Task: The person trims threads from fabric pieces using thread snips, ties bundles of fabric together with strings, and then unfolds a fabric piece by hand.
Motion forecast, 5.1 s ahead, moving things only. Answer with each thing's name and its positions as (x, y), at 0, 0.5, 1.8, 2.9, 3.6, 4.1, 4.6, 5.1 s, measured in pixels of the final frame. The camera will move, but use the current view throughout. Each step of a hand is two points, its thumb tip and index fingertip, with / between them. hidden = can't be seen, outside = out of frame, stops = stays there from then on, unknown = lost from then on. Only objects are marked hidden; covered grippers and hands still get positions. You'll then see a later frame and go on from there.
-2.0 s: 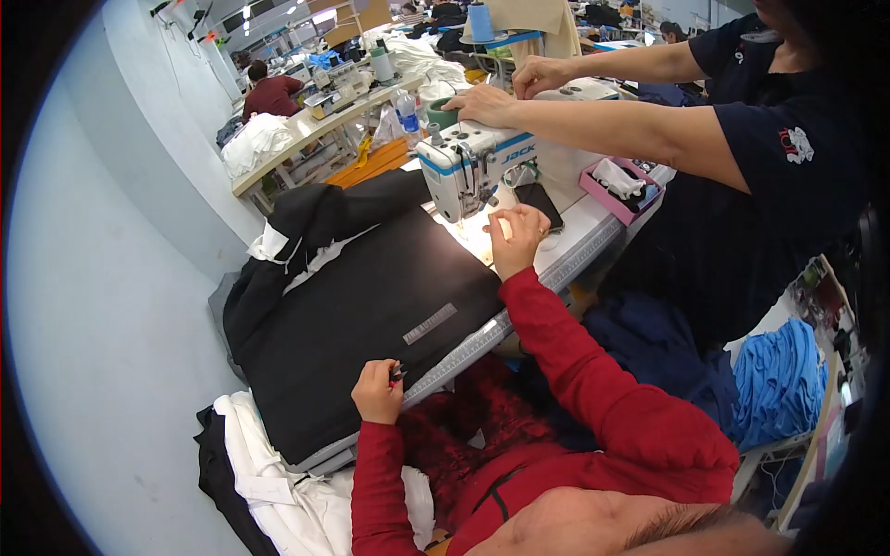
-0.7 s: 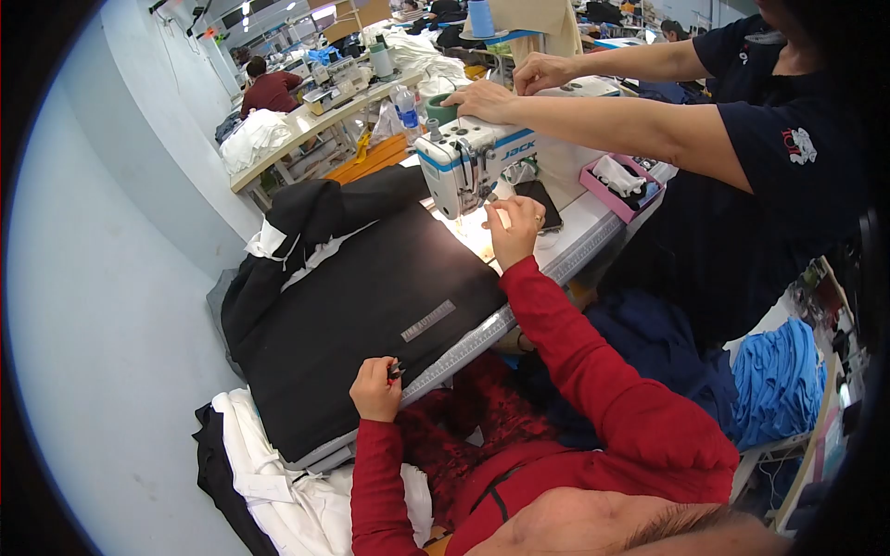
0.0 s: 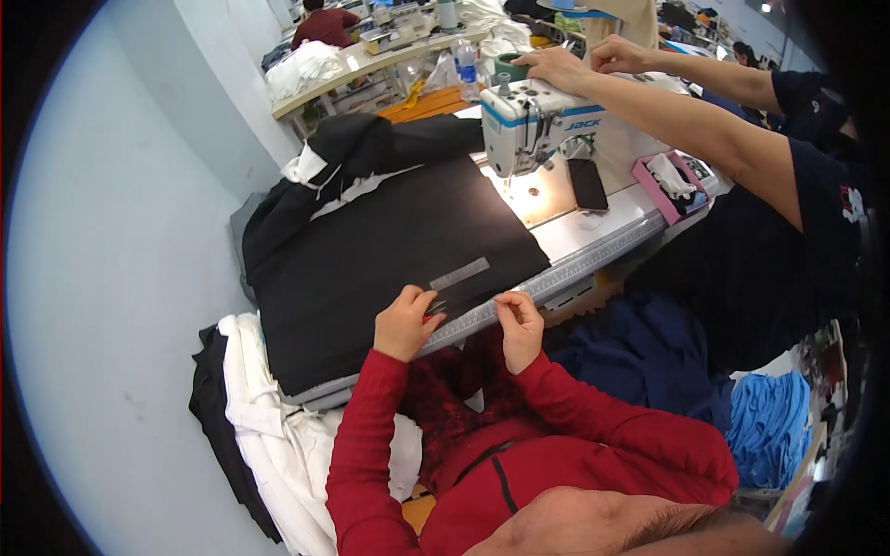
red thread snips: (434, 307) (427, 299) (371, 355) (359, 371) (353, 381) (417, 366) (418, 361) (418, 354)
black fabric piece: (389, 264) (389, 264) (389, 270) (398, 270) (379, 281) stops
small metal ruler: (459, 272) (460, 273) (476, 289) stops
left hand: (437, 309)/(433, 301) (438, 303)/(430, 300) (371, 358)/(366, 342) (360, 363)/(359, 353) (358, 376)/(351, 368) (426, 372)/(426, 363) (427, 361)/(428, 357) (426, 356)/(429, 356)
right hand: (502, 304)/(500, 300) (462, 326)/(448, 324) (465, 299)/(447, 301) (467, 303)/(449, 304) (429, 325)/(423, 329) (423, 337)/(422, 342) stops

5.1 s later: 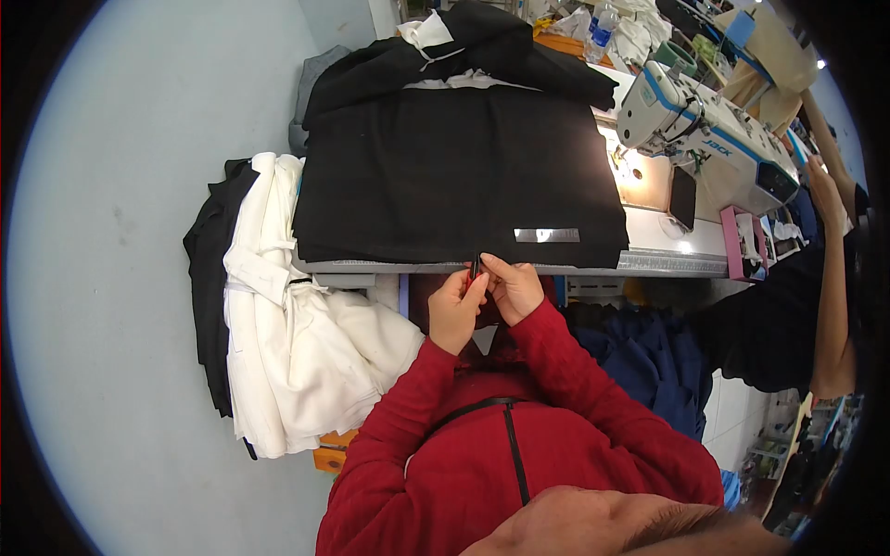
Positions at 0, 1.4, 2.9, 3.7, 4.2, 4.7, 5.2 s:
left hand: (483, 277)/(483, 278) (481, 273)/(485, 276) (466, 275)/(454, 257) (488, 281)/(493, 287) (486, 273)/(492, 277) unknown
right hand: (489, 257)/(484, 264) (488, 259)/(484, 264) (502, 228)/(497, 251) (498, 253)/(492, 261) (496, 257)/(489, 262) stops

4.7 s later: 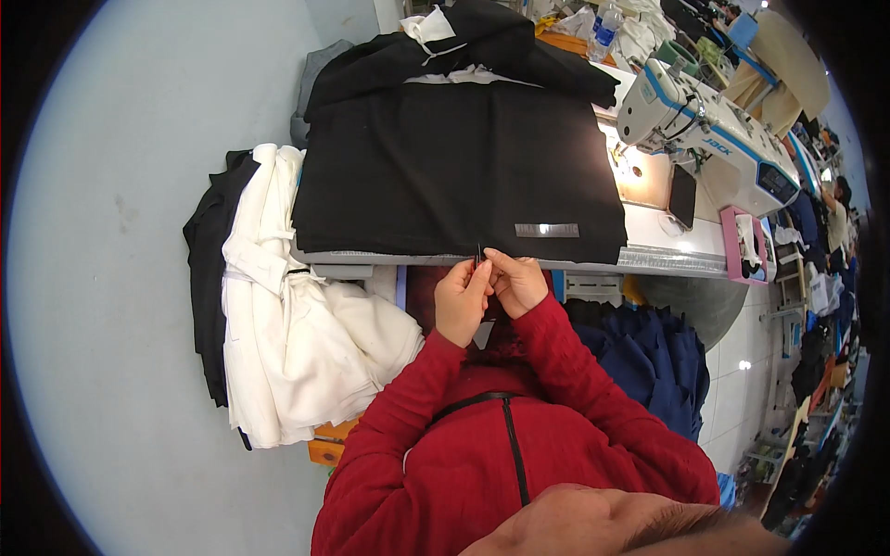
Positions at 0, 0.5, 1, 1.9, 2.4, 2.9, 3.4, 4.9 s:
red thread snips: (479, 261) (480, 261) (480, 258) (389, 271) (401, 261) (367, 265) (367, 283) hidden
black fabric piece: (459, 171) (460, 171) (460, 172) (445, 169) (448, 173) (443, 175) (435, 183) (430, 187)
right hand: (493, 253)/(488, 259) (492, 253)/(487, 260) (493, 254)/(488, 260) (495, 214)/(483, 216) (532, 223)/(522, 226) (480, 243)/(450, 251) (421, 250)/(411, 251) (427, 276)/(423, 280)

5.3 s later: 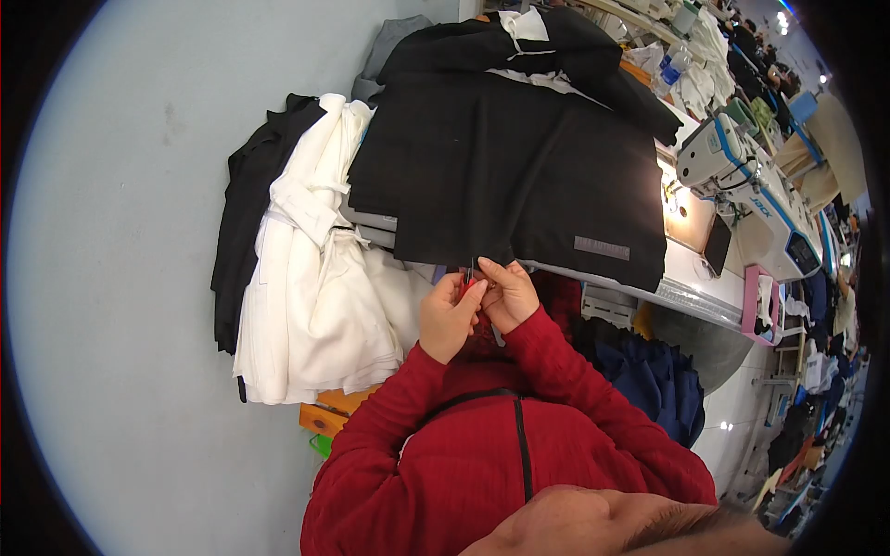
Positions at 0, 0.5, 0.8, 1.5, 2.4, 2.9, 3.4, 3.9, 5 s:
red thread snips: (467, 282) (470, 283) (470, 282) (473, 281) (473, 281) (454, 289) (262, 320) hidden (472, 123)
black fabric piece: (510, 177) (509, 177) (510, 177) (509, 177) (510, 178) (509, 177) (408, 229) (146, 352) hidden
small metal ruler: (602, 247) (602, 247) (602, 247) (602, 247) (602, 247) (602, 247) (554, 268) (592, 212) (592, 212)
left hand: (481, 284)/(478, 285) (483, 285)/(480, 285) (482, 285)/(481, 286) (482, 284)/(483, 287) (484, 286)/(484, 289) (464, 278)/(469, 284) (242, 290)/(250, 259) unknown
right hand: (488, 260)/(483, 264) (487, 261)/(489, 260) (488, 260)/(490, 253) (490, 263)/(489, 255) (493, 263)/(491, 257) (499, 262)/(499, 250) (496, 333)/(481, 318) (513, 327)/(500, 318) (656, 384)/(675, 368)

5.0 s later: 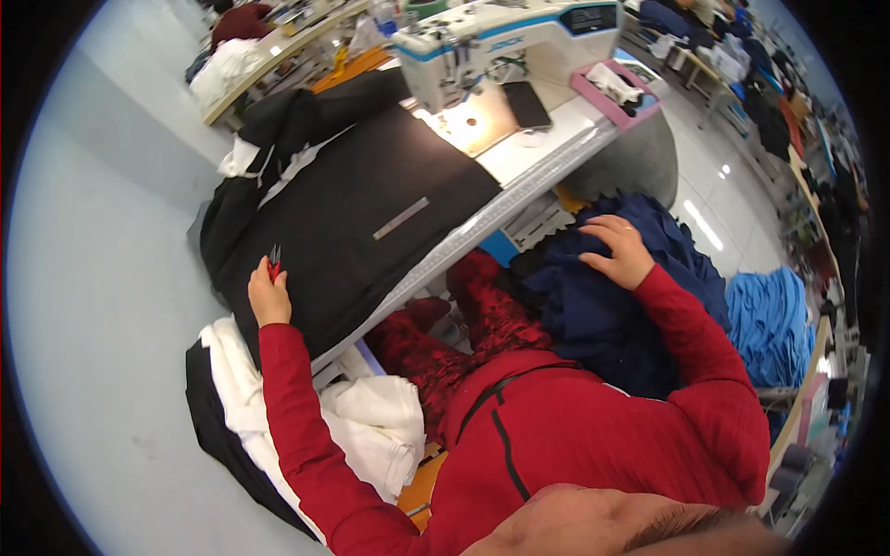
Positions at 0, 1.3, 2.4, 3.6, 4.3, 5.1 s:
left hand: (283, 273)/(266, 258) (430, 467)/(412, 480) (427, 474)/(416, 485) (440, 470)/(446, 465) (443, 472)/(443, 472) (432, 457)/(438, 462)
right hand: (584, 266)/(585, 235) (550, 295)/(546, 287) outside unknown

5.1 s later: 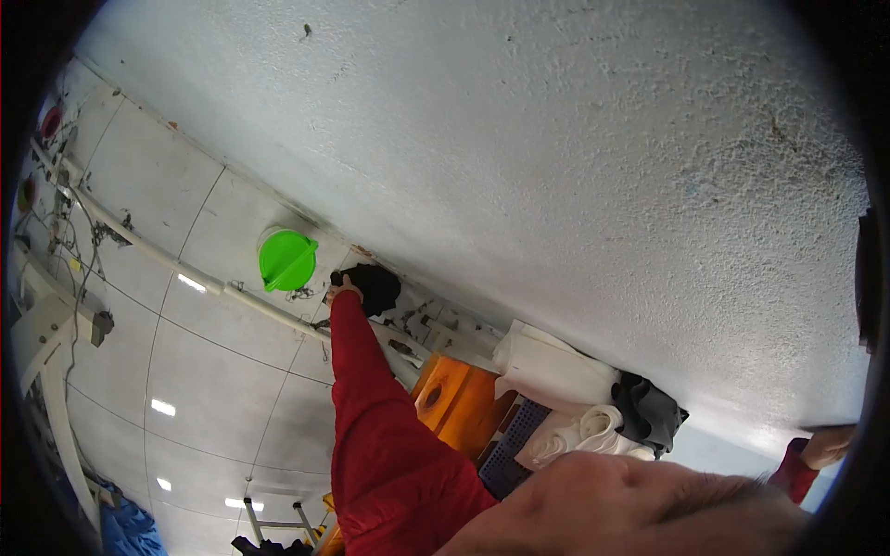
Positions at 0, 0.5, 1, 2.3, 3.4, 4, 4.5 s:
black fabric piece: (371, 288) (371, 287) (413, 293) outside (615, 534) outside outside
left hand: (360, 290)/(343, 274) (356, 294)/(344, 282) (425, 311)/(426, 303) (701, 545)/(701, 542) (652, 513)/(654, 512) (605, 529)/(608, 529) (586, 532)/(589, 531)
right hand: (806, 449)/(836, 423) (789, 452)/(816, 424) unknown

